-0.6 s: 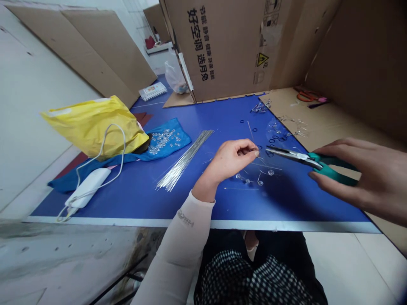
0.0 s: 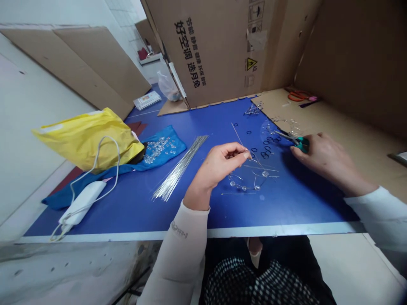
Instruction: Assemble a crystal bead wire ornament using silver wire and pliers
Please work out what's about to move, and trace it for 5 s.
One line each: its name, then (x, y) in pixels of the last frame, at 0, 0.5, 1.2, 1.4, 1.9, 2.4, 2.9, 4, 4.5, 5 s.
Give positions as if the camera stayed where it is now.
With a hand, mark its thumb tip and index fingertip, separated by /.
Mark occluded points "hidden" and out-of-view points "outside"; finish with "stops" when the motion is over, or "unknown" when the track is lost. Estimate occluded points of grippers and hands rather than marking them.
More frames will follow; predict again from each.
green-handled needle-nose pliers: (298, 141) (299, 142) (280, 152) (272, 156) (272, 158) (272, 159) (279, 151) hidden (342, 167) (339, 165)
silver wire ornament with crystal beads: (250, 174) (252, 176) (256, 176) (254, 175) (255, 175) (255, 175) (261, 175) (254, 172) (252, 166) (252, 167)
left hand: (251, 155)/(249, 158) (254, 157)/(252, 160) (256, 158)/(254, 162) (256, 157)/(252, 162) (256, 157)/(252, 159) (258, 158)/(252, 154) (263, 152)/(256, 152) (271, 130)/(265, 131) (263, 131)/(262, 133) (262, 134)/(264, 135)

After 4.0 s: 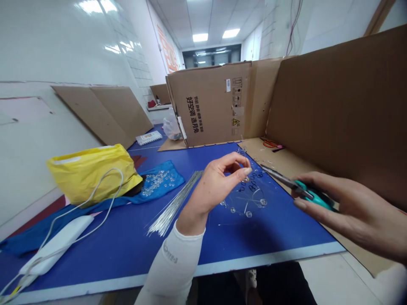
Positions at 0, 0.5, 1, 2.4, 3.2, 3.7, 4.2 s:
left hand: (253, 170)/(250, 170) (249, 169)/(249, 171) (249, 171)/(250, 172) (254, 173)/(253, 177) (253, 175)/(255, 179) (254, 174)/(250, 176) (253, 174)/(248, 177)

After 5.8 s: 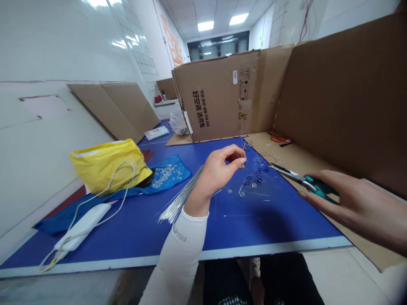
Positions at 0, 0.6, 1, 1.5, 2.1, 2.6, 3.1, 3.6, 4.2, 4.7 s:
green-handled needle-nose pliers: hidden (304, 176) (326, 182) stops
silver wire ornament with crystal beads: (242, 180) (243, 182) (245, 184) (244, 184) (245, 179) (250, 176) (250, 176) (251, 175) (252, 174) (250, 168)
left hand: (245, 160)/(245, 162) (249, 159)/(246, 161) (247, 163)/(247, 166) (247, 163)/(248, 166) (245, 158)/(244, 160) (246, 154)/(245, 158) (247, 153)/(245, 156) (246, 152)/(244, 155) (247, 152)/(246, 154) (241, 147)/(239, 149)

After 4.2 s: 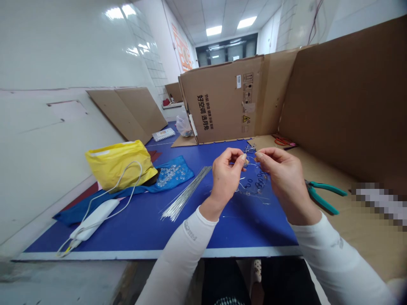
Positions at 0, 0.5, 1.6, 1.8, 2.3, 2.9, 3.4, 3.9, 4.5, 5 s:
silver wire ornament with crystal beads: (250, 176) (248, 171) (252, 178) (253, 181) (256, 183) (259, 184) stops
left hand: (246, 155)/(244, 157) (240, 151)/(238, 152) (248, 157)/(247, 156) (249, 158)/(249, 157) (252, 159)/(250, 158) (252, 162)/(252, 161) (253, 159)/(251, 159) (253, 156)/(248, 157) (252, 160)/(251, 167) (251, 160)/(250, 167)
right hand: (254, 154)/(256, 155) (257, 172)/(260, 161) (264, 172)/(260, 163) (262, 172)/(256, 162) (263, 166)/(257, 159) (259, 167)/(260, 166) (257, 167)/(259, 169) (258, 164)/(261, 171) (258, 167)/(259, 169) (255, 168)/(257, 168)

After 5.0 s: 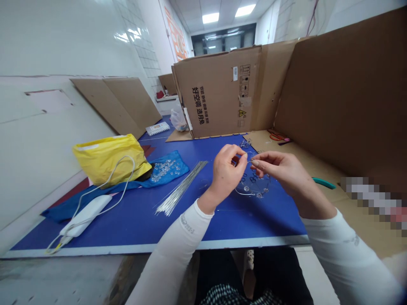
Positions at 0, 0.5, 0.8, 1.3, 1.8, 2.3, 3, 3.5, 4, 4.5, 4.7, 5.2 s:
green-handled needle-nose pliers: (315, 180) (315, 180) (315, 180) (315, 180) (315, 180) (315, 180) (315, 180) (315, 180) (302, 179) (302, 181) (305, 177) (273, 175)
left hand: (245, 155)/(245, 161) (250, 157)/(250, 160) (252, 157)/(252, 163) (253, 157)/(248, 170) (250, 162)/(246, 169) (250, 160)/(249, 166) (251, 159)/(249, 166) (251, 157)/(246, 165) (249, 156)/(244, 164) (247, 153)/(242, 163) (245, 152)/(241, 163) (246, 154)/(241, 166)
right hand: (249, 163)/(251, 163) (248, 156)/(253, 165) (252, 153)/(256, 164) (247, 153)/(254, 168) (248, 158)/(250, 170) (249, 164)/(247, 157) (251, 165)/(248, 155) (251, 166)/(250, 157) (300, 175)/(300, 172) (301, 187)/(303, 185) (301, 182)/(303, 182) (269, 184)/(264, 174)

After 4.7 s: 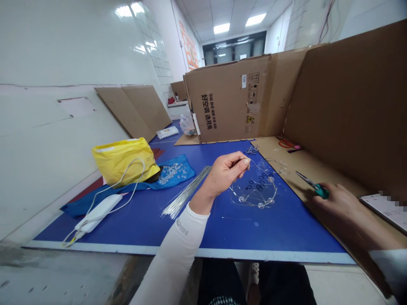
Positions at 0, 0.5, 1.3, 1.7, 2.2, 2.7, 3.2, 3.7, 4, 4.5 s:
green-handled needle-nose pliers: (317, 188) (282, 185) (276, 185) stops
left hand: (252, 160)/(247, 170) (254, 162)/(248, 174) (254, 163)/(246, 175) (255, 163)/(246, 175) (254, 163)/(246, 175) (256, 165)/(247, 176) (257, 166)/(248, 176) (256, 166)/(247, 176) (256, 166)/(247, 177) (254, 165)/(243, 177)
right hand: (313, 193)/(315, 193) (277, 193)/(272, 183) (274, 193)/(270, 185) (275, 194)/(270, 184) (279, 192)/(273, 181) (276, 193)/(270, 184) (273, 197)/(266, 188) (273, 196)/(267, 187) stops

